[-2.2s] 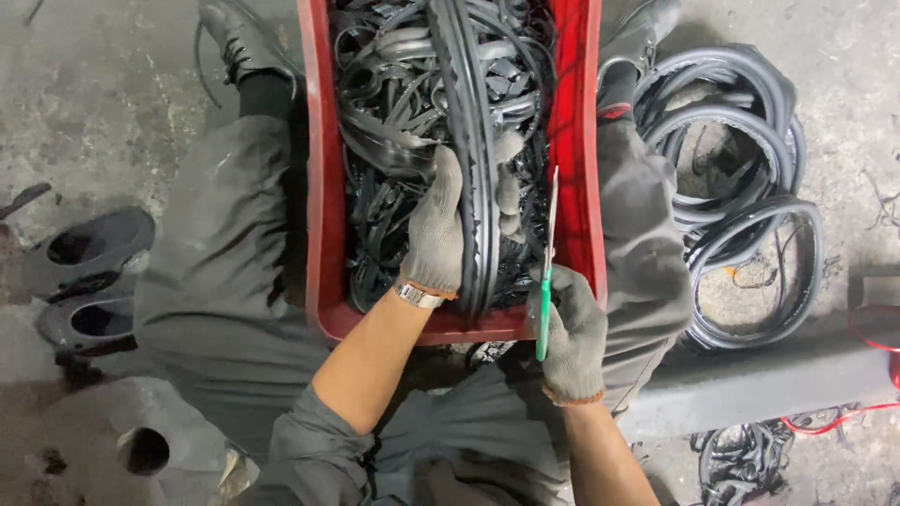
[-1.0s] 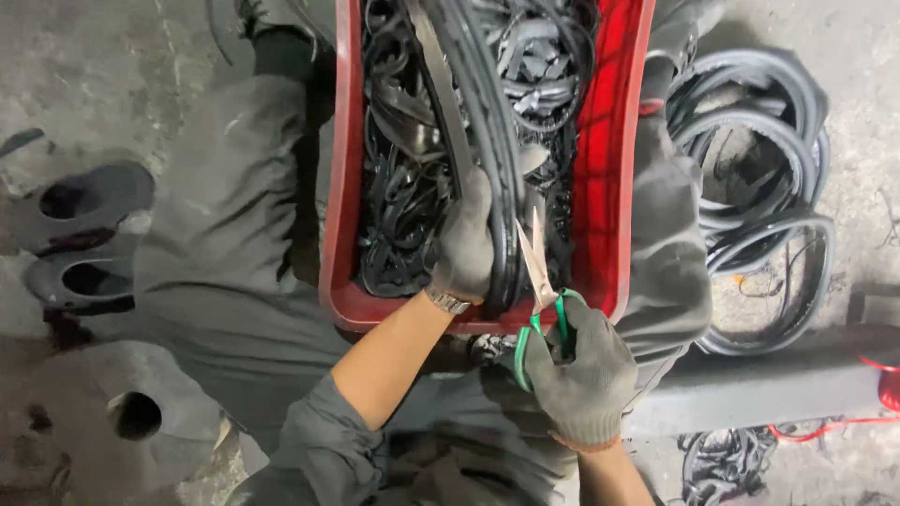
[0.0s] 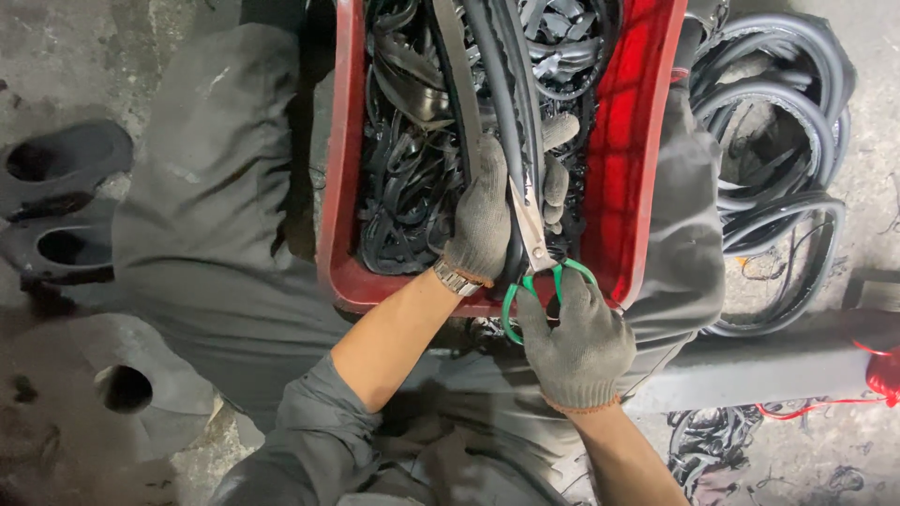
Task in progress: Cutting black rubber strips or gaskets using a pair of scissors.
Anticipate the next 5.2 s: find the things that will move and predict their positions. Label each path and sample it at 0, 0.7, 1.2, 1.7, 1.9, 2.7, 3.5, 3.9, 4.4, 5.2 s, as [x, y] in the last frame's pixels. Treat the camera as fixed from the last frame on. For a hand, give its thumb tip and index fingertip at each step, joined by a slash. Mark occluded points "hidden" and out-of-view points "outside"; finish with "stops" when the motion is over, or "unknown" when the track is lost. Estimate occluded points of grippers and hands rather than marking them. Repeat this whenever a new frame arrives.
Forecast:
green-handled scissors: [540, 259] [548, 259] [544, 264] [590, 240] [590, 245] [538, 263] [546, 257] [571, 298] [548, 284] [548, 255]
long black rubber gasket loop: [520, 134] [521, 134] [520, 136] [527, 138] [527, 138] [518, 133] [523, 128] [583, 112] [543, 132] [532, 129]
left hand: [485, 139]/[568, 132] [483, 137]/[563, 135] [489, 140]/[561, 145] [495, 139]/[570, 144] [492, 145]/[568, 147] [486, 144]/[558, 141] [482, 106]/[563, 86] [537, 81]/[580, 48] [512, 125]/[585, 101] [502, 114]/[567, 101]
right hand: [521, 290]/[560, 274] [541, 287]/[559, 272] [531, 294]/[568, 274] [585, 270]/[580, 260] [585, 281]/[593, 260] [521, 296]/[559, 282] [532, 288]/[565, 269] [545, 327]/[584, 313] [530, 311]/[567, 297] [529, 286]/[563, 278]

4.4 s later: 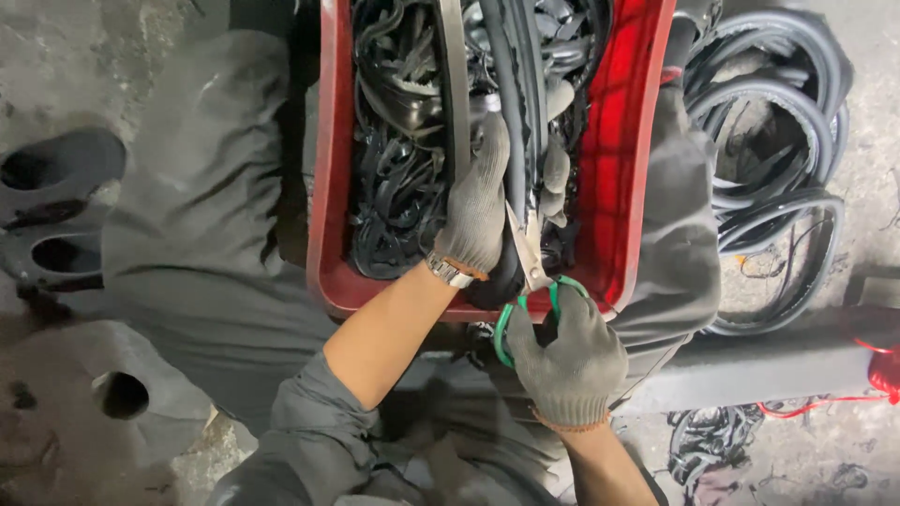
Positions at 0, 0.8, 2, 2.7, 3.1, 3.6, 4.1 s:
green-handled scissors: [534, 277] [534, 249] [538, 237] [535, 228] [539, 240] [589, 226] [571, 254]
long black rubber gasket loop: [525, 126] [514, 124] [514, 124] [516, 118] [515, 121] [513, 125] [506, 131]
left hand: [492, 120]/[565, 96] [484, 110]/[549, 97] [484, 123]/[550, 103] [486, 122]/[551, 103] [482, 124]/[548, 105] [477, 116]/[552, 104] [474, 123]/[549, 113]
right hand: [517, 305]/[553, 290] [516, 280]/[549, 271] [519, 270]/[552, 261] [515, 262]/[551, 254] [542, 269]/[548, 272] [641, 244]/[572, 266] [568, 282]/[560, 265]

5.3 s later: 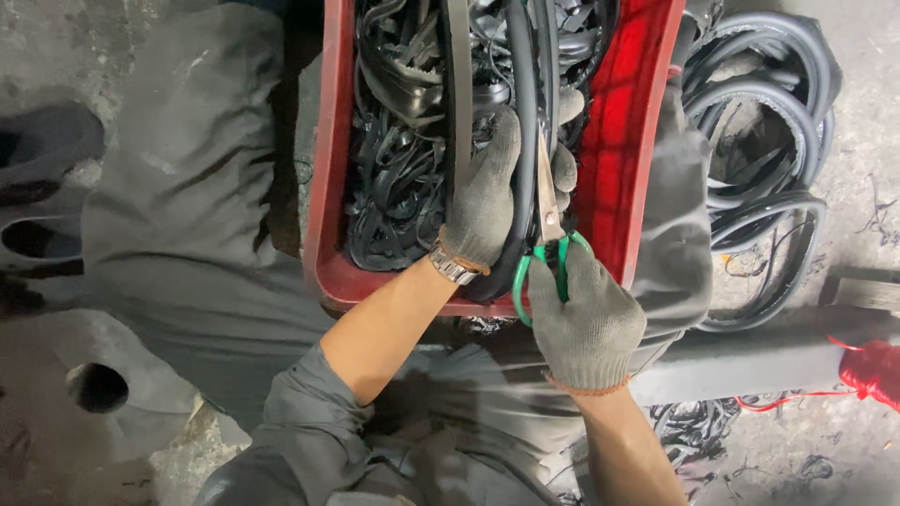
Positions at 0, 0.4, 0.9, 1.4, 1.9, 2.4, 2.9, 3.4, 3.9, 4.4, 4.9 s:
green-handled scissors: [550, 226] [559, 256] [547, 264] [544, 256] [550, 249] [556, 254] [552, 255] [546, 239] [548, 224] [563, 285] [551, 262]
long black rubber gasket loop: [534, 110] [560, 101] [558, 112] [560, 120] [547, 122] [557, 121] [556, 121] [544, 115] [543, 112] [520, 116] [552, 119]
left hand: [499, 117]/[573, 104] [515, 38]/[547, 7] [528, 98]/[589, 120] [529, 118]/[594, 105] [520, 110]/[582, 92] [525, 112]/[590, 100] [529, 114]/[591, 100] [515, 105]/[574, 90] [510, 101]/[576, 88] [488, 84]/[558, 71] [523, 113]/[585, 101]
right hand: [535, 258]/[566, 236] [532, 283]/[567, 284] [523, 294]/[563, 286] [522, 283]/[554, 284] [532, 277]/[560, 279] [540, 284]/[561, 271] [534, 282]/[564, 272] [529, 266]/[563, 259] [533, 253]/[559, 248] [544, 312]/[570, 296] [536, 291]/[567, 273]

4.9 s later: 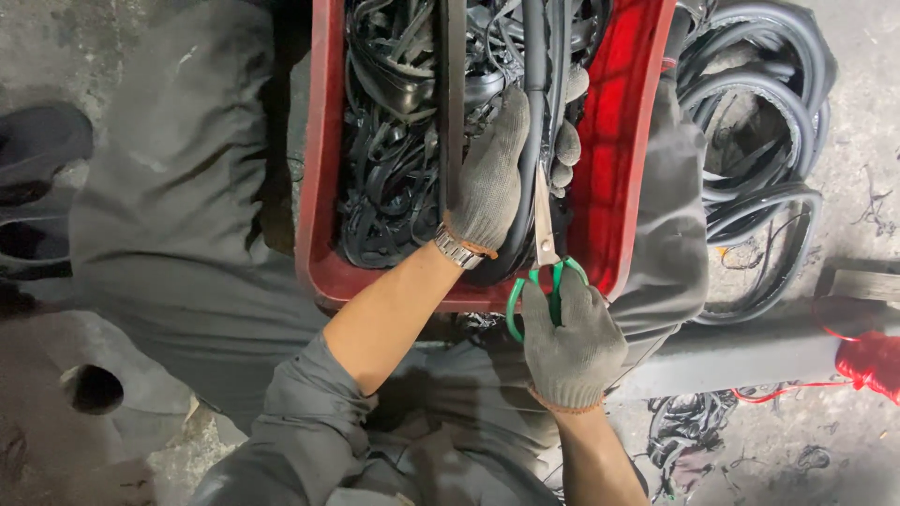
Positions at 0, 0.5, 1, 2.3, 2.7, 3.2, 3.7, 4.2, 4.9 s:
green-handled scissors: [546, 252] [544, 232] [545, 232] [567, 194] [553, 242] [582, 180] [579, 213] [567, 249] [549, 225]
long black rubber gasket loop: [544, 105] [538, 102] [550, 102] [551, 108] [558, 102] [561, 101] [573, 74] [584, 86] [549, 97]
left hand: [514, 98]/[577, 87] [509, 97]/[565, 89] [516, 99]/[581, 86] [525, 112]/[585, 103] [527, 109]/[586, 110] [535, 117]/[597, 115] outside [548, 34]/[616, 58] [518, 80]/[575, 63]
right hand: [531, 281]/[562, 262] [527, 262]/[561, 246] [526, 258]/[551, 253] [548, 227]/[576, 217] [534, 270]/[569, 246] [563, 215]/[589, 209] [558, 246]/[582, 240] [543, 278]/[576, 268] [527, 253]/[563, 248]

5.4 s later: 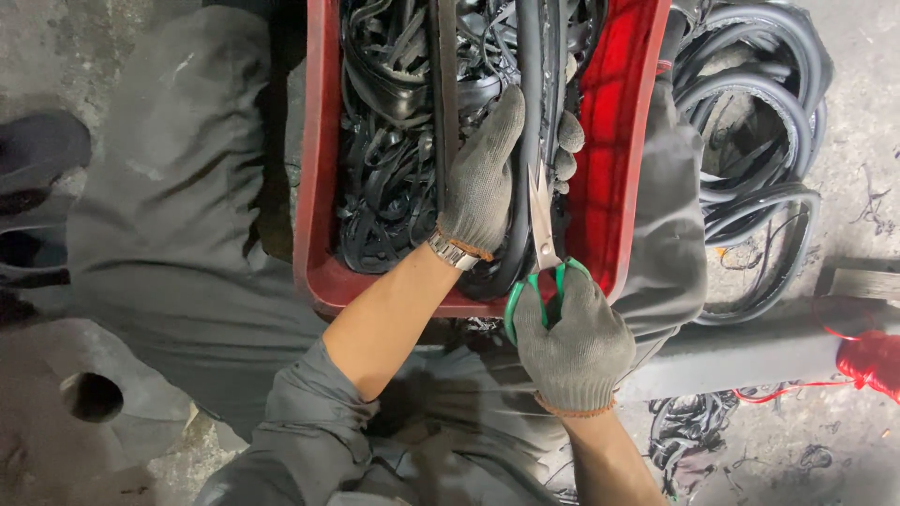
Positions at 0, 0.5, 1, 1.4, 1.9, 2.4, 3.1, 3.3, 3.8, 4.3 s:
green-handled scissors: [546, 253] [557, 208] [554, 236] [563, 187] [559, 205] [560, 268] [533, 245] [534, 235] [545, 244] [541, 226]
long black rubber gasket loop: [541, 110] [544, 104] [549, 104] [542, 101] [548, 86] [602, 79] [544, 103] [543, 105] [549, 92] [544, 84]
left hand: [509, 98]/[564, 83] [516, 102]/[569, 80] [516, 102]/[565, 92] [518, 106]/[568, 84] outside [562, 28]/outside [520, 73]/[578, 49] stops
right hand: [527, 279]/[559, 261] [537, 240]/[566, 236] [534, 265]/[562, 264] [540, 224]/[581, 222] [541, 242]/[567, 237] [542, 301]/[569, 298] [512, 272]/[549, 263] [515, 263]/[549, 259] [526, 268]/[558, 251] [523, 255]/[557, 254]

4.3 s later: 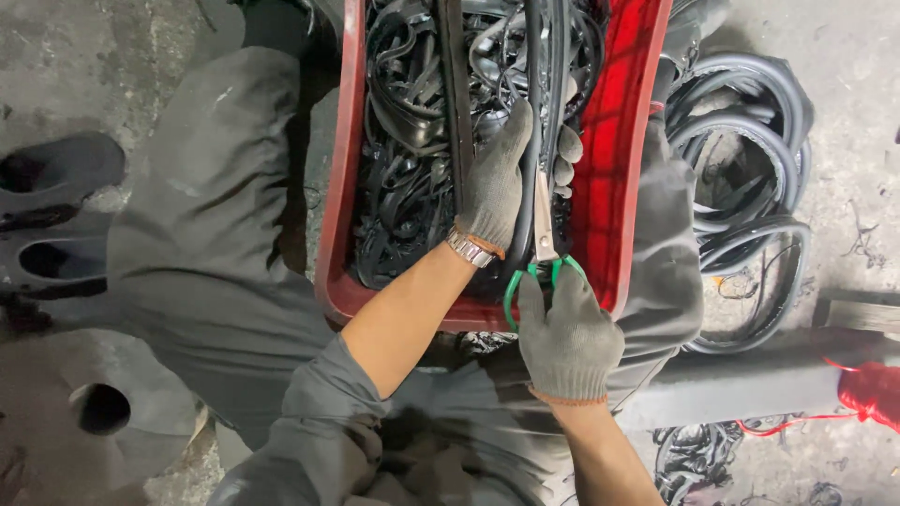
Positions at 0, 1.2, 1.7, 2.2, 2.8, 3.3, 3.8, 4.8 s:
green-handled scissors: [544, 247] [542, 282] [564, 259] [544, 282] [534, 269] [565, 274] [548, 253] [553, 273]
long black rubber gasket loop: [544, 119] [546, 135] [543, 137] [543, 138] [543, 136] [553, 137] [553, 128] [557, 130]
left hand: [518, 108]/[569, 94] [521, 115]/[572, 103] [516, 114]/[569, 101] [515, 113]/[567, 101] [516, 121]/[564, 115] [530, 118]/[581, 104] [531, 127]/[575, 115] [534, 123]/[580, 113]
right hand: [528, 275]/[559, 274] [525, 310]/[562, 293] [552, 286]/[562, 279] [544, 312]/[545, 301] [517, 294]/[552, 295] [555, 304]/[574, 285] [529, 283]/[568, 265] [543, 302]/[562, 290]

